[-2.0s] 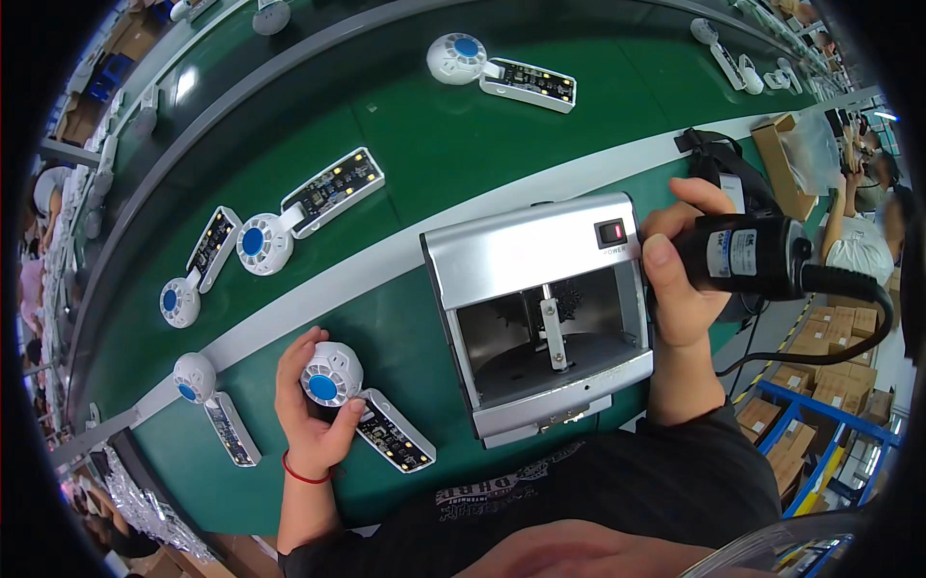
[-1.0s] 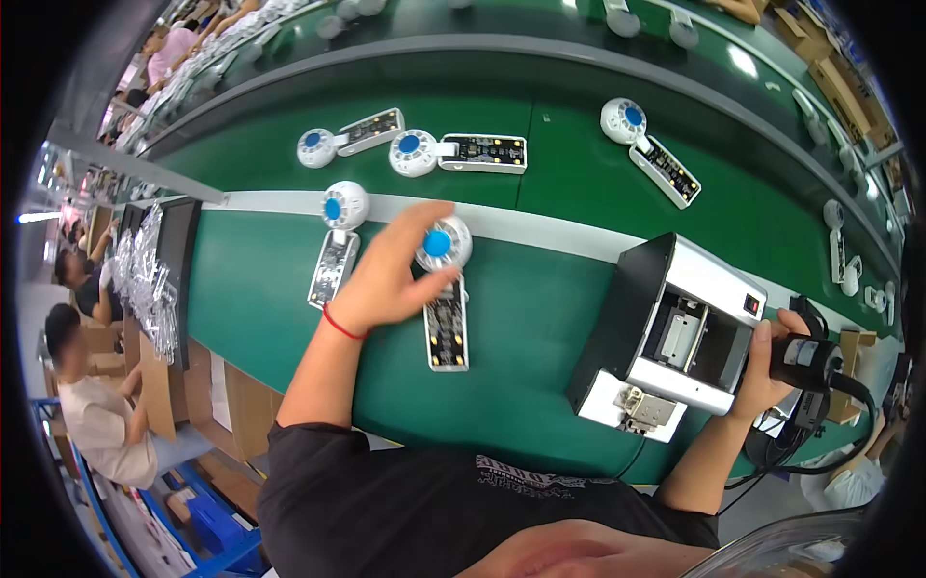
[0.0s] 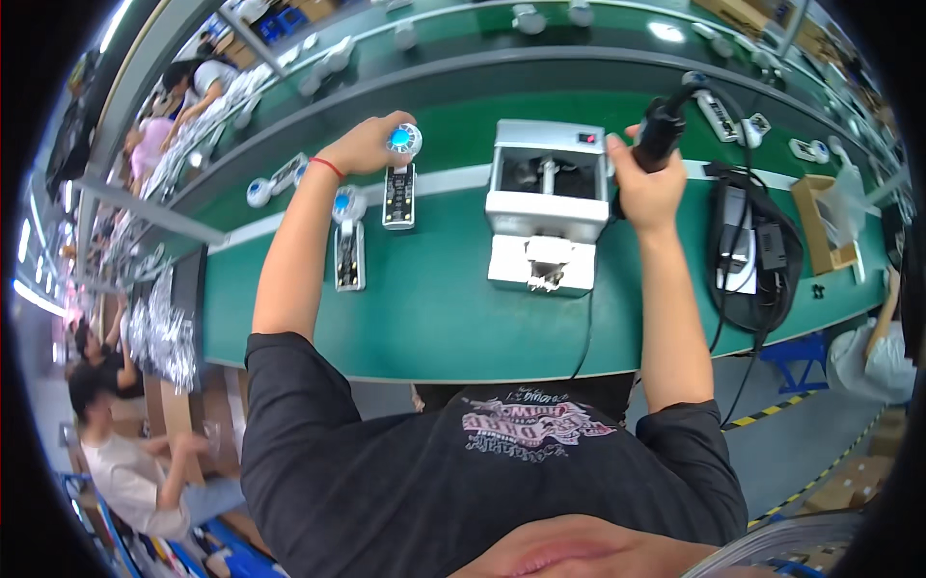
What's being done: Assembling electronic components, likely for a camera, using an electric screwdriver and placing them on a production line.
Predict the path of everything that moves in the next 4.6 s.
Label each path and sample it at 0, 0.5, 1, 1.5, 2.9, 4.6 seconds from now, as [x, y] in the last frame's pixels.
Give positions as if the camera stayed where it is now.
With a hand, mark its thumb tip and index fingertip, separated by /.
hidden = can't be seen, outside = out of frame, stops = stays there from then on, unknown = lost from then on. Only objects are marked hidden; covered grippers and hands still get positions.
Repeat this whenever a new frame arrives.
black electric screwdriver: [655, 137] [629, 126] [648, 132] [652, 143] [740, 197] hidden
white mini fan with exposed circuit board: [401, 175] [373, 231] stops
left hand: [400, 161]/[403, 131] [429, 214]/[425, 173] [465, 236]/[461, 201] [461, 237]/[456, 205] [463, 259]/[466, 214] [458, 217]/[462, 191]
right hand: [613, 142]/[628, 134] [596, 143]/[613, 143] [593, 144]/[611, 134] [601, 137]/[616, 132] [615, 165]/[644, 140] unknown

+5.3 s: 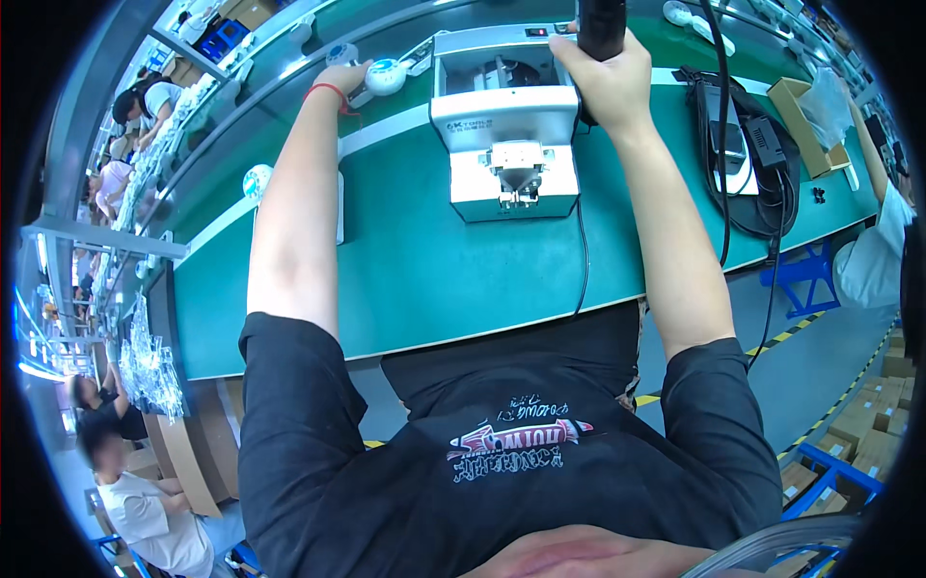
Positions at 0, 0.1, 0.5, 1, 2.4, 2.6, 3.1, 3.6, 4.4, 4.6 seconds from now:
black electric screwdriver: [600, 29] [605, 35] hidden hidden hidden [654, 204] stops
silver screw feeder machine: [506, 118] [506, 118] [506, 118] [506, 118] [500, 147] [501, 164] [496, 173] [506, 181] [519, 199] [522, 187]
white mini fan with exposed circuit board: [343, 69] [342, 69] [220, 200] [229, 241] [230, 252] stops
left hand: [364, 69]/[346, 81] [357, 70]/[337, 82] [230, 210]/[216, 229] [259, 237]/[240, 230] [412, 42]/[450, 25] [438, 66]/[488, 50] [384, 96]/[441, 87] [387, 61]/[435, 63] [359, 104]/[405, 116] [404, 97]/[478, 84]
right hand: [560, 39]/[562, 21] [559, 36]/[569, 28] [567, 32]/[578, 31] [720, 31]/[700, 36] [584, 25]/[535, 14] [580, 57]/[537, 61] [600, 52]/[536, 46] [549, 12]/[506, 22] [569, 54]/[519, 62] [582, 46]/[523, 52]

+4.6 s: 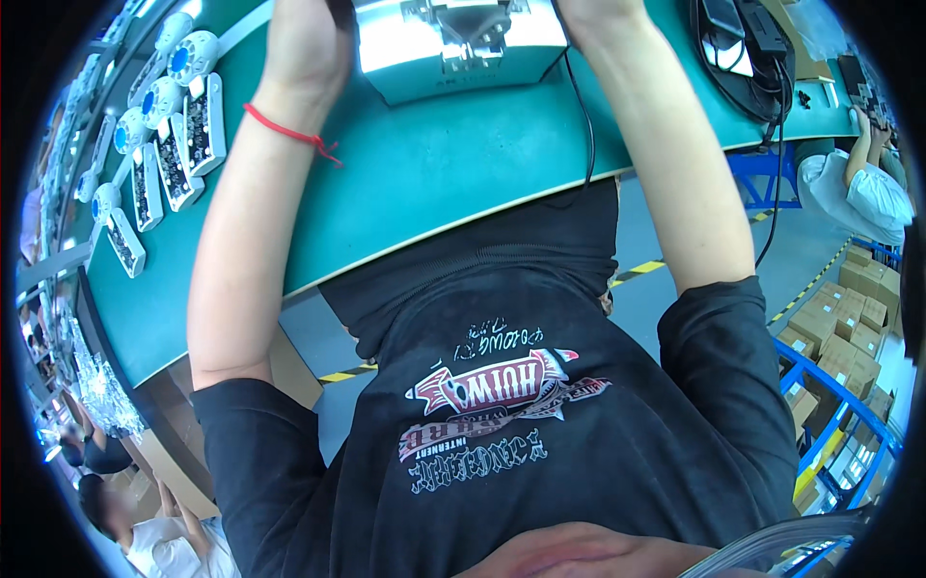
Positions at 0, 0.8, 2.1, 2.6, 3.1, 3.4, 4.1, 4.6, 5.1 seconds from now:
silver screw feeder machine: [460, 40] outside outside outside [457, 101] [487, 80] outside outside outside
left hand: outside outside outside outside [285, 64]/outside outside unknown

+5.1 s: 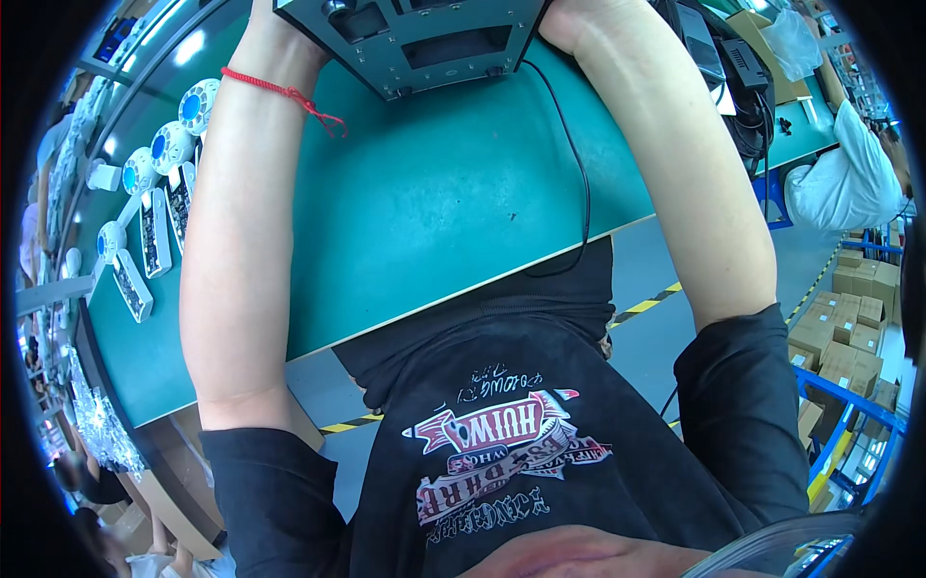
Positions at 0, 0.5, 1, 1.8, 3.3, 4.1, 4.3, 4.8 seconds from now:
silver screw feeder machine: [427, 40] [478, 75] [459, 70] [465, 79] [444, 8] outside stops
left hand: outside outside outside [362, 41]/[369, 16] [345, 79]/[365, 57] [223, 65]/[236, 39] [190, 70]/[194, 56] outside
right hand: outside outside outside [549, 170]/[537, 152] outside [607, 107]/[617, 64] [620, 104]/[628, 64] [657, 97]/[660, 62]

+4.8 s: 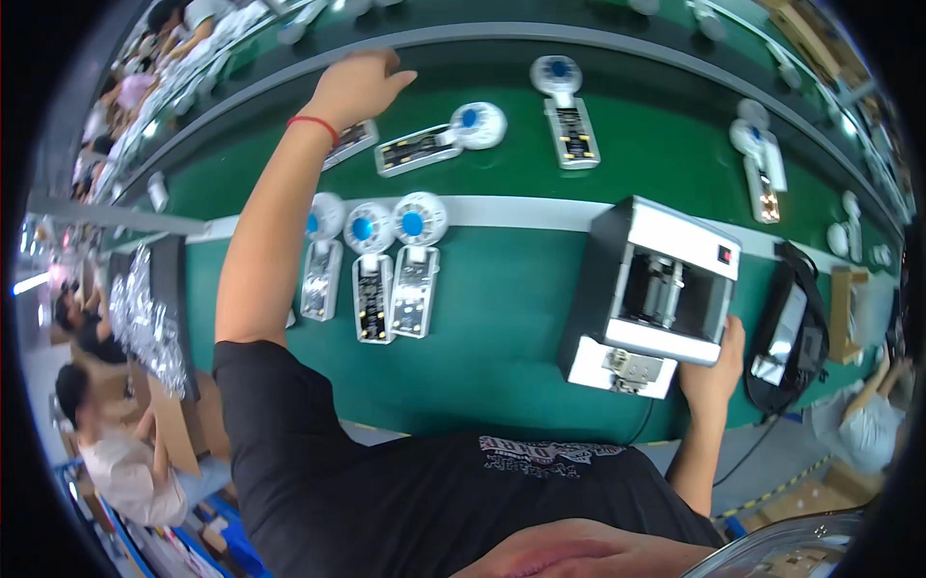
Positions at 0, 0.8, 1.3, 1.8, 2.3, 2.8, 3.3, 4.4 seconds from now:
white mini fan with exposed circuit board: [566, 111] [447, 277] [431, 266] stops
white mini fan with exposed circuit board: [757, 171] [757, 171] [692, 176] [576, 527] [460, 361] [452, 356] [472, 325] [446, 320]
white mini fan with exposed circuit board: [767, 142] [767, 142] [767, 142] [767, 142] [767, 142] [767, 142] [767, 142] [434, 71]
left hand: [404, 78]/[390, 71] [473, 249]/[471, 204] [509, 332]/[509, 308] [395, 366]/[390, 356] [345, 318]/[332, 307] [439, 351]/[435, 332] [465, 342]/[466, 314] [477, 352]/[470, 318]
right hand: [695, 342]/[717, 312] [665, 321]/[686, 311] [672, 185]/[689, 192] [576, 394]/[613, 365] [453, 331]/[503, 311] [463, 351]/[486, 307] [614, 404]/[646, 368] [433, 90]/[443, 120]

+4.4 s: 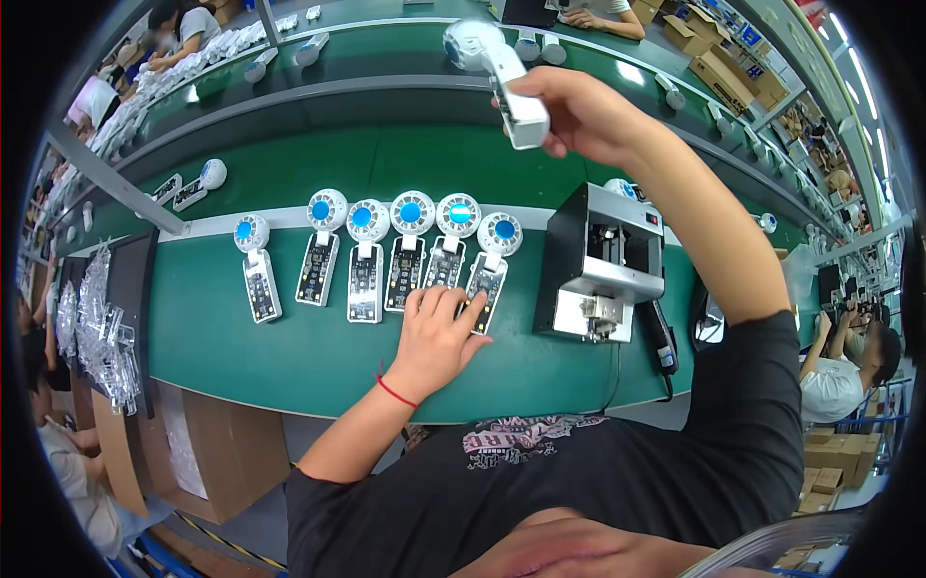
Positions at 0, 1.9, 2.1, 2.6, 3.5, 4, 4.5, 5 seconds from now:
black electric screwdriver: [658, 332] [658, 332] [658, 332] [658, 332] [663, 321] [665, 310] [579, 433] [727, 417]
white mini fan with exposed circuit board: [366, 262] [352, 254] [350, 255] [291, 258] [325, 271] stops
white mini fan with exposed circuit board: [320, 247] [320, 250] [317, 252] [267, 255] [300, 267] stops
white mini fan with exposed circuit board: [407, 251] [396, 251] [390, 252] [329, 252] [362, 269] stops
white mini fan with exposed circuit board: [258, 269] [258, 269] [258, 269] [225, 266] [247, 272] stops
white mini fan with exposed circuit board: [449, 249] [430, 223] [426, 230] [363, 231] [380, 238] stops
white mini fan with exposed circuit board: [489, 272] [477, 237] [466, 242] [393, 242] [408, 255] [418, 264] stops
white mini fan with exposed circuit board: [502, 82] [279, 260] [279, 260] [247, 268] [274, 276] stops
white mini fan with exposed circuit board: hidden [583, 175] [583, 175] [583, 175] [493, 167] [467, 254] stops
left hand: [484, 339]/[483, 299] [403, 304]/[402, 256] [397, 311]/[397, 265] [339, 297]/[331, 263] [492, 192]/[465, 169] [505, 315]/[485, 279] [522, 440]/[565, 415] [540, 315]/[543, 293]
right hand: [515, 88]/[504, 115] [405, 279]/[428, 233] [401, 294]/[420, 246] [337, 302]/[356, 250] [678, 361]/[691, 349] [669, 354]/[679, 339] [639, 502]/[657, 473] [727, 416]/[758, 372]

